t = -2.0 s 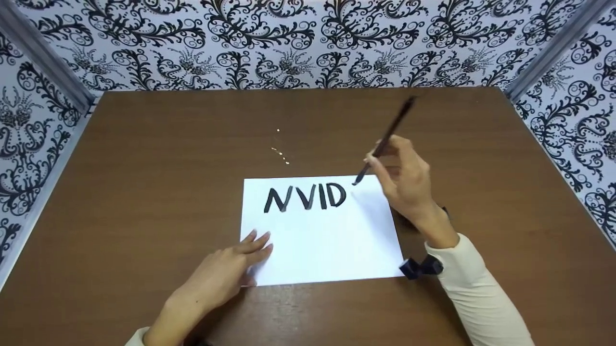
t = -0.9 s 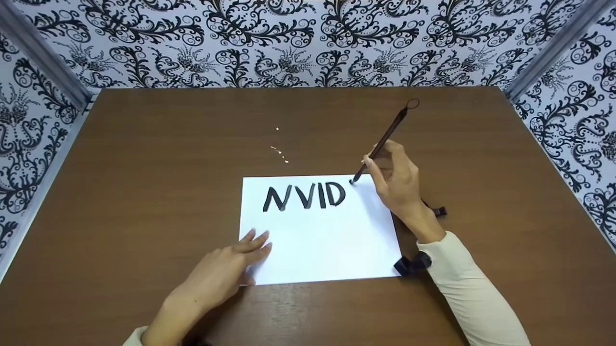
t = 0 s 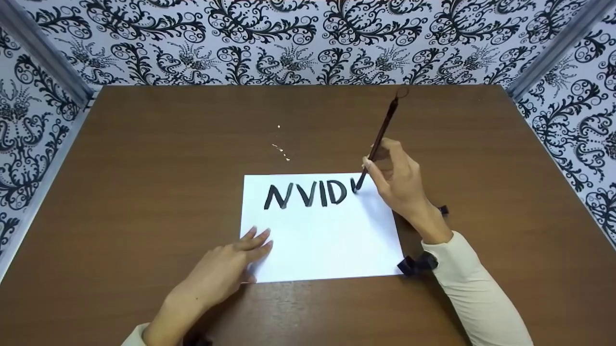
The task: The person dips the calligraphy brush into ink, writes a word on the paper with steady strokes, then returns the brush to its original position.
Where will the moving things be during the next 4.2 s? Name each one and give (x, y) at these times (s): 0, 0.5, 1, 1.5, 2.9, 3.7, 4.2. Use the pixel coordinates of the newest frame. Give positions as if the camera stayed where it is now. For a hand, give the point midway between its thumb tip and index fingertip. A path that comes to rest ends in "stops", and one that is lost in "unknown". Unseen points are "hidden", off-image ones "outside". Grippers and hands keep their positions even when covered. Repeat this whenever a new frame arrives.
dark calligraphy brush: (377, 145) (372, 149) (373, 149) (387, 140) (373, 149) (366, 157) (374, 152)
right hand: (371, 156) (366, 161) (369, 162) (383, 151) (372, 159) (364, 168) (372, 162)

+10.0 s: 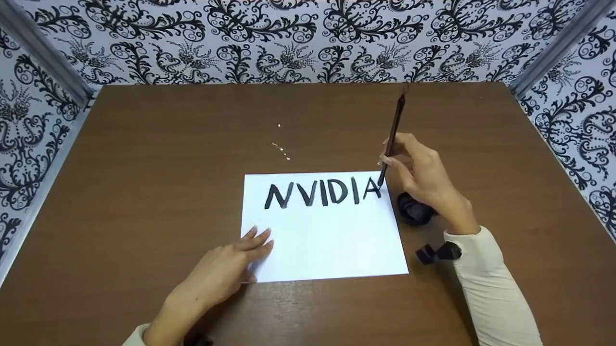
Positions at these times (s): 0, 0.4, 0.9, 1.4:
dark calligraphy brush: (391, 141) (403, 134) (467, 122) (449, 178)
right hand: (386, 154) (399, 145) (463, 131) (449, 169)

